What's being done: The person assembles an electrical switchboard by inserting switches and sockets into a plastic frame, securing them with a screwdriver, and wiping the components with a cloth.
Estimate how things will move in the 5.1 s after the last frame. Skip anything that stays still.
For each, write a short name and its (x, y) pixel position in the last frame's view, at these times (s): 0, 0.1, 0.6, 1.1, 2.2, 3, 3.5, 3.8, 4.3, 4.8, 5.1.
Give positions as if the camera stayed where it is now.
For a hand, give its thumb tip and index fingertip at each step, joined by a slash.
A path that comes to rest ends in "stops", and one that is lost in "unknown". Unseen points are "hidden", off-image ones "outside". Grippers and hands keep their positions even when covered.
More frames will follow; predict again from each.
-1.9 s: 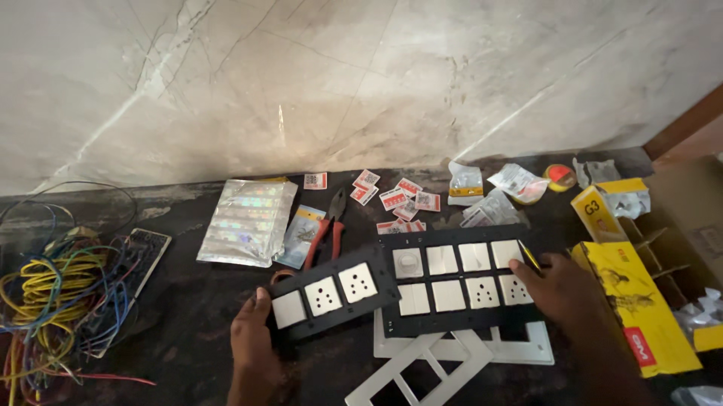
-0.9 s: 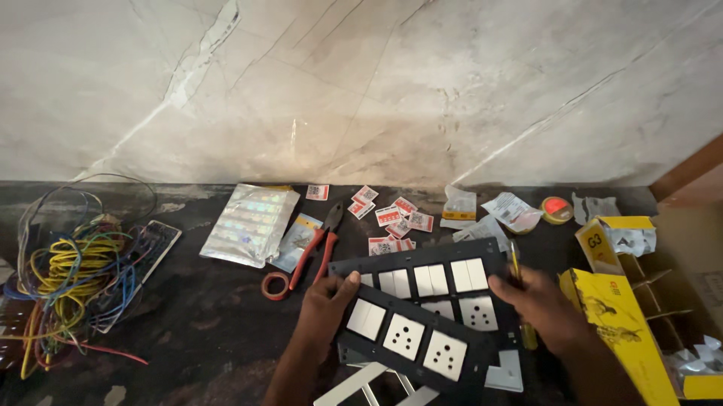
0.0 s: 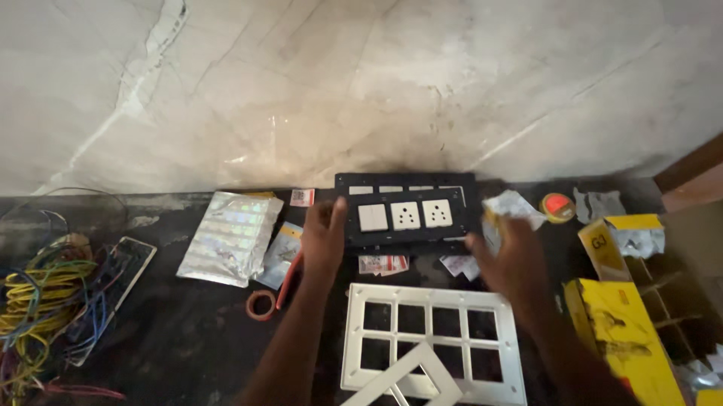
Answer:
small white three-slot cover frame: (404, 381) (404, 381) (398, 388) (448, 313) (253, 228) (266, 235) stops
large white eight-slot cover frame: (430, 341) (430, 341) (431, 338) (436, 339) (264, 254) (287, 246) stops
yellow screwdriver: (491, 229) (493, 246) (506, 351) hidden (416, 309) (394, 294) (209, 322) (157, 348) (282, 359) (454, 371) (517, 361)
old grey switchboard with red wiring: (110, 295) (110, 295) (110, 295) (110, 295) (110, 295) (91, 285) (103, 288) (112, 329) (248, 311) (394, 334) (365, 344)
tangled bundle of coloured wires: (40, 302) (40, 302) (40, 302) (40, 302) (40, 302) (40, 302) (5, 317) outside (85, 315) (185, 313) (195, 314)
small beige socket box: hidden hidden hidden hidden (20, 250) (20, 250) (20, 250) outside (14, 267) (106, 272) (120, 275)
left hand: (342, 201)/(333, 207) (339, 236)/(324, 231) (361, 313)/(342, 299) (390, 311)/(350, 297) (219, 298)/(223, 277) (108, 277)/(102, 268) (113, 295)/(99, 279) (112, 360)/(94, 339) (99, 372)/(139, 354) (276, 357)/(277, 359) (334, 372)/(323, 366)
right hand: (471, 241)/(491, 227) (440, 304)/(448, 280) outside/(424, 357) (476, 339)/(491, 293) (387, 307)/(397, 312) (374, 311)/(386, 308) (167, 296)/(170, 316) (112, 291)/(122, 300) (254, 307)/(266, 319) (436, 336)/(435, 339) (502, 349)/(508, 326)

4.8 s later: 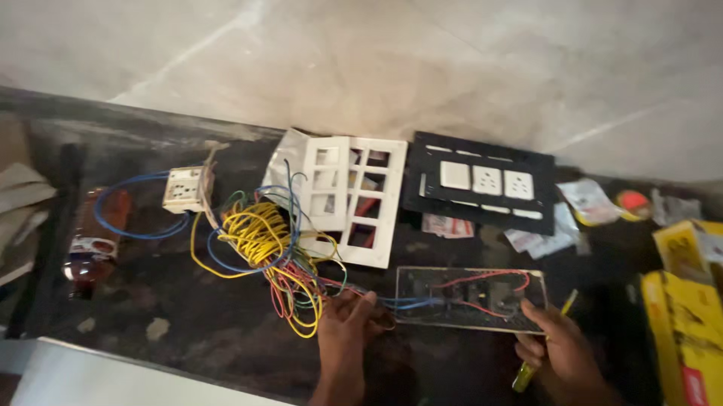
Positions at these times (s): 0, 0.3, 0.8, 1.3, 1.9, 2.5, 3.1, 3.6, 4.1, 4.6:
yellow screwdriver: (544, 342) (595, 345) (522, 296) (523, 304) (483, 276) (477, 282) (481, 285) (462, 293) stops
old grey switchboard with red wiring: (470, 299) (458, 300) (454, 308) (460, 305) stops
left hand: (366, 298)/(364, 300) (447, 318)/(438, 311) (473, 349)/(462, 321) (466, 319)/(458, 315) (471, 312)/(464, 288) (466, 306)/(458, 283) (465, 308)/(455, 284) (464, 309)/(457, 280) (461, 303)/(459, 286) (463, 306)/(453, 287)
right hand: (528, 306)/(523, 309) (582, 331)/(586, 311) (523, 320)/(514, 290) (522, 309)/(524, 296) (481, 279)/(491, 276) (475, 285)/(484, 277) (479, 286)/(486, 277) (473, 300)/(480, 292) (472, 283)/(478, 273) (468, 285)/(477, 278)

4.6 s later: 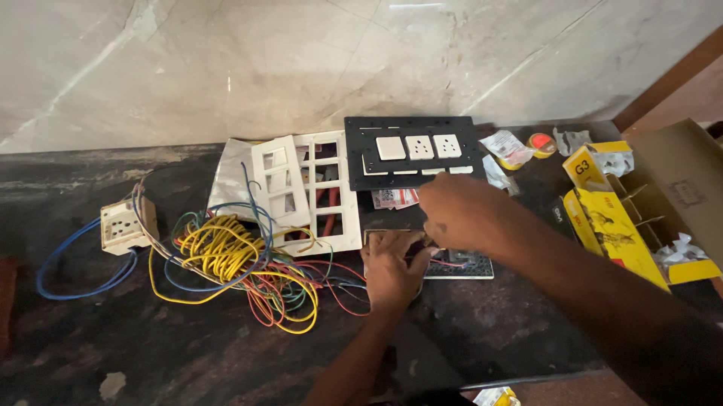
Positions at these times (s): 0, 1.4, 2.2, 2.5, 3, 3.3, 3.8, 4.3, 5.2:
left hand: (432, 253)/(420, 239) (451, 276)/(453, 261) (422, 265)/(402, 275) (416, 255)/(401, 274) (414, 257)/(404, 275) stops
right hand: (432, 229)/(439, 221) (429, 232)/(437, 218) (436, 231)/(447, 218) (439, 233)/(448, 223) (427, 234)/(435, 226) (421, 236)/(429, 227) (416, 243)/(419, 237) (415, 248)/(418, 236) (416, 237)/(421, 235)

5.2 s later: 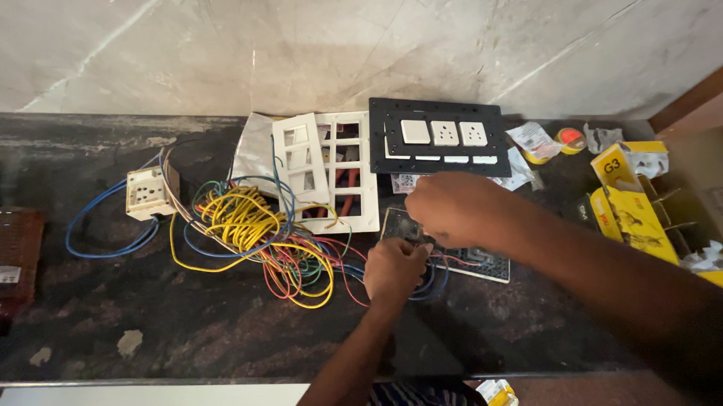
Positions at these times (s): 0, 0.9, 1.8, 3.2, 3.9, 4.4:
yellow screwdriver: hidden (423, 228) (426, 235) (437, 257) (564, 246) (491, 223)
old grey switchboard with red wiring: (445, 245) (447, 246) (447, 247) (449, 245) (454, 248) (464, 255)
left hand: (430, 246)/(419, 262) (429, 248)/(420, 262) (422, 248)/(420, 261) (434, 292)/(411, 271) (390, 280)/(393, 283) (402, 268)/(393, 272)
right hand: (439, 225)/(444, 224) (431, 229)/(435, 218) (439, 232)/(450, 217) (450, 275)/(446, 264) (523, 233)/(521, 259) (487, 234)/(483, 223)

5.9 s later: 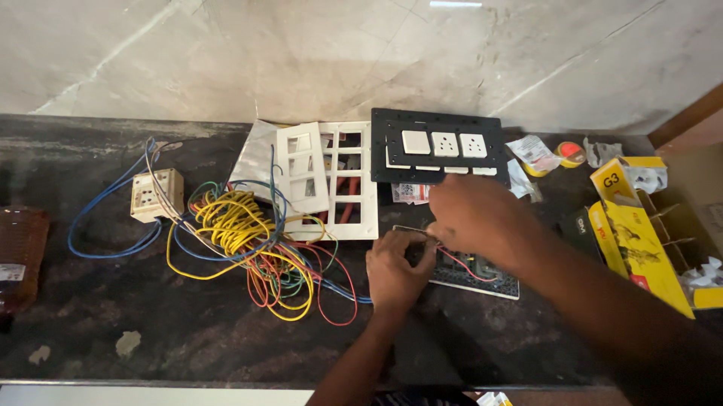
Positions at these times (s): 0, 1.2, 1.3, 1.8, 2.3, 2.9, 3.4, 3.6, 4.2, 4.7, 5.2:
yellow screwdriver: hidden hidden (430, 215) (428, 221) (426, 226) (468, 214) (469, 212) (468, 213) (502, 199) (567, 202) (547, 237)
old grey switchboard with red wiring: (455, 263) (453, 260) (454, 260) (455, 261) (456, 262) (463, 263) (461, 261) (462, 265) (471, 263) (486, 259) (494, 255)
tangled bundle of coloured wires: (239, 235) (239, 235) (239, 235) (239, 235) (239, 235) (239, 235) (239, 235) (239, 235) (216, 235) (201, 232) (201, 232)
left hand: (432, 246)/(423, 241) (431, 246)/(420, 240) (431, 248)/(419, 241) (429, 248)/(419, 242) (441, 267)/(412, 229) (444, 267)/(420, 230) (443, 285)/(428, 280) (456, 315)/(454, 312) (322, 296)/(318, 299) (365, 281)/(356, 285) (504, 277)/(496, 235)
right hand: (445, 233)/(450, 224) (440, 228)/(437, 220) (432, 233)/(438, 218) (442, 236)/(450, 224) (437, 249)/(440, 242) (462, 237)/(456, 243) (461, 237)/(455, 236) (460, 237)/(455, 235) (488, 217)/(481, 219) (554, 212)/(564, 210) (551, 257)/(548, 236)

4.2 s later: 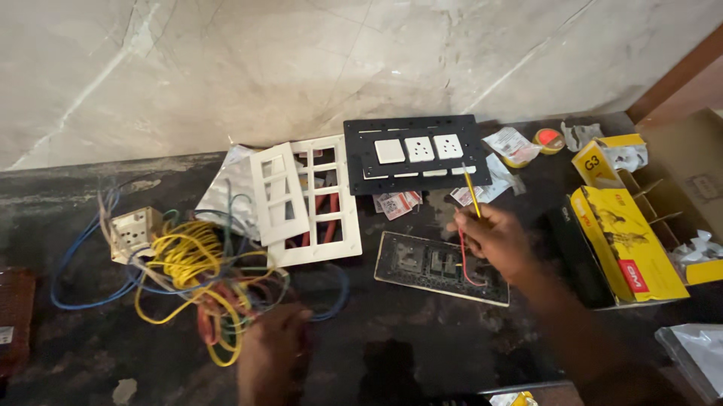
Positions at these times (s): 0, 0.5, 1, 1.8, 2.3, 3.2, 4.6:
yellow screwdriver: (473, 198) (537, 194) (520, 233) (516, 237) (467, 242) (455, 249) (456, 246)
old grey switchboard with red wiring: (443, 268) (454, 264) (466, 258) (450, 255) (446, 260) (441, 262) (447, 263)
tangled bundle of coloured wires: (194, 268) (179, 267) stops
left hand: (303, 316)/(301, 320) (336, 300)/(328, 305) (482, 277)/(469, 237) (459, 260)/(450, 241) (459, 265)/(451, 247) stops
right hand: (461, 219)/(456, 220) (525, 207)/(536, 202) (525, 252)/(521, 231) (499, 246)/(508, 233) (479, 250)/(489, 241) (467, 246)/(467, 242) (478, 237)/(475, 236)

